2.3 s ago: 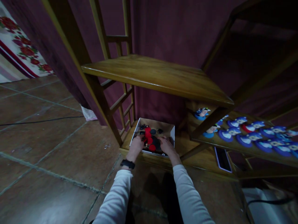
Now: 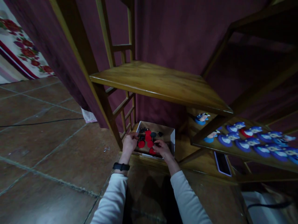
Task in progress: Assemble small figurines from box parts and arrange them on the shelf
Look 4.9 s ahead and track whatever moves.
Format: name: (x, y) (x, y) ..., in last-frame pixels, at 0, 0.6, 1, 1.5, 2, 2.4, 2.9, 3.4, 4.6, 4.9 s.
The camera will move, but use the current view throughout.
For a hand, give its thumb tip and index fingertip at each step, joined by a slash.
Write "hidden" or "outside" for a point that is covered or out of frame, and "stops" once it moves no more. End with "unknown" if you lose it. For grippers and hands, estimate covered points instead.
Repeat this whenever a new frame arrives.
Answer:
left hand: (135, 139)/(138, 135) (143, 139)/(145, 134) (145, 139)/(145, 134) (156, 143)/(155, 142) (144, 148)/(147, 144) (146, 147)/(149, 144) (151, 144)/(150, 144) (156, 144)/(155, 143) (159, 147)/(158, 147) (159, 147)/(158, 148)
right hand: (153, 146)/(155, 143) (153, 145)/(154, 143) (163, 147)/(161, 144) (159, 147)/(159, 139) (163, 143)/(164, 140) (163, 142)/(163, 139) (161, 144)/(160, 138) (160, 145)/(159, 139) (160, 148)/(159, 144) (161, 149)/(159, 145)

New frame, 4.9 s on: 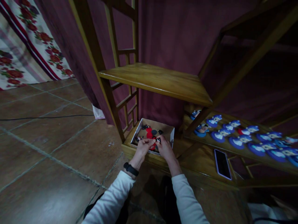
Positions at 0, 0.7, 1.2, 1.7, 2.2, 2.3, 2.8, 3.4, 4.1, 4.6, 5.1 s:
black-haired figurine in red outfit: (158, 141) (154, 138) (155, 140) (156, 142) (159, 138) (160, 138) (161, 140) (161, 140) (157, 143) (156, 148) (156, 180)
round red figurine base: hidden (151, 142) hidden hidden hidden hidden hidden hidden (153, 147) (156, 155) (155, 192)
left hand: (156, 141)/(155, 142) (154, 141)/(152, 138) (155, 142)/(155, 141) (154, 145)/(153, 144) (155, 143)/(156, 140) (155, 144)/(156, 138) (154, 145)/(158, 137) (156, 144)/(159, 140) (157, 146)/(154, 145) (155, 152)/(154, 149) (155, 186)/(153, 182)
right hand: (158, 143)/(156, 140) (155, 140)/(155, 140) (155, 143)/(156, 142) (154, 146)/(154, 143) (157, 142)/(157, 139) (157, 141)/(158, 138) (158, 143)/(159, 138) (158, 143)/(159, 139) (156, 147)/(156, 143) (158, 152)/(157, 151) (157, 187)/(157, 184)

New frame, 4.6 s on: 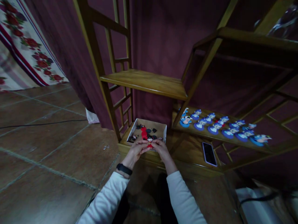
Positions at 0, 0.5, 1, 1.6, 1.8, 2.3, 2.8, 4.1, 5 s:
black-haired figurine in red outfit: (150, 141) (150, 167) (151, 172) (148, 170) (150, 170) (151, 176) (148, 172) (150, 170) (152, 176)
round red figurine base: (150, 147) (150, 177) (150, 182) (147, 180) (148, 178) (150, 170) (147, 178) (149, 178) (149, 169)
left hand: (149, 144)/(148, 143) (150, 172)/(148, 169) (151, 178)/(148, 174) (148, 176)/(145, 173) (148, 175)/(146, 172) (149, 173)/(148, 170) (147, 172)/(145, 172) (149, 174)/(147, 171) (149, 172)/(147, 170)
right hand: (151, 143)/(151, 144) (152, 171)/(151, 170) (149, 178)/(152, 175) (149, 178)/(150, 172) (151, 178)/(152, 169) (152, 179)/(153, 169) (150, 178)/(150, 170) (151, 177)/(151, 168) (153, 175)/(152, 172)

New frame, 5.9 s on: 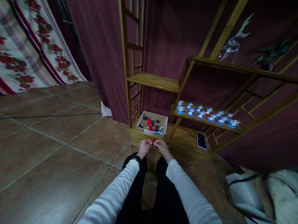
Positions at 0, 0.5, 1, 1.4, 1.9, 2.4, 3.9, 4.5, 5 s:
black-haired figurine in red outfit: (154, 146) (150, 140) (153, 140) (153, 141) (154, 142) (155, 143) (159, 143) (156, 140) (155, 140)

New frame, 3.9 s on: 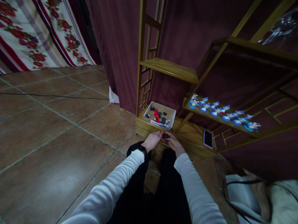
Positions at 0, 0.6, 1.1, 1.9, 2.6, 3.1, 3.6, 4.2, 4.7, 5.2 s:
black-haired figurine in red outfit: (166, 136) (163, 132) (162, 132) (162, 133) (163, 134) (163, 136) (163, 136) (161, 137) (161, 131) (162, 131)
right hand: (164, 139)/(164, 133) (163, 137)/(163, 133) (163, 135)/(162, 134) (163, 135)/(163, 134) (165, 132)/(163, 132) (165, 135)/(164, 132) (167, 135)/(165, 132) (167, 135)/(165, 132) (163, 137)/(162, 133) (164, 136)/(164, 133)

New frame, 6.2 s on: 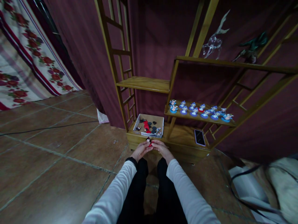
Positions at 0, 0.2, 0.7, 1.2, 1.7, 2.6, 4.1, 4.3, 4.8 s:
black-haired figurine in red outfit: (149, 141) (148, 141) (149, 141) (153, 141) (154, 143) (154, 143) (148, 141) (148, 141) hidden
left hand: (151, 143)/(151, 143) (151, 144)/(151, 143) (151, 144)/(152, 142) (154, 147)/(153, 143) (154, 149)/(153, 144) (153, 149)/(153, 141) (153, 145)/(152, 145) (151, 144)/(152, 144) (149, 140)/(152, 146)

